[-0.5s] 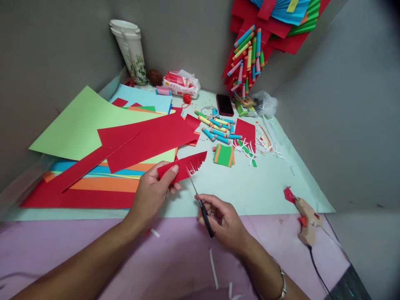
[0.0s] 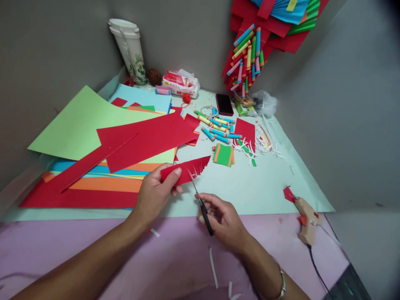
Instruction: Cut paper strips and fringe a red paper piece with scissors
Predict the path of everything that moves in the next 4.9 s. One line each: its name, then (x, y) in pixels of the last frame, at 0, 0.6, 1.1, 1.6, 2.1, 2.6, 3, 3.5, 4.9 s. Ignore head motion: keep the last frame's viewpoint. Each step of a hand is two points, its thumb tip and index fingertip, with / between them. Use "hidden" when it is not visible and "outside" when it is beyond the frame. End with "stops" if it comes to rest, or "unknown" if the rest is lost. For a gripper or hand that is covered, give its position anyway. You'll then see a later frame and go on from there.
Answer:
fringed red paper piece: (186, 170) (186, 170) (190, 175) (189, 174) (194, 179) (193, 179) (193, 179) (194, 179) (187, 170)
left hand: (183, 169)/(182, 175) (182, 168)/(182, 176) (187, 173)/(186, 182) (186, 172)/(185, 183) (190, 176)/(189, 186) (191, 176)/(188, 189) (190, 176)/(187, 189) (190, 177)/(188, 188) (184, 170)/(183, 176)

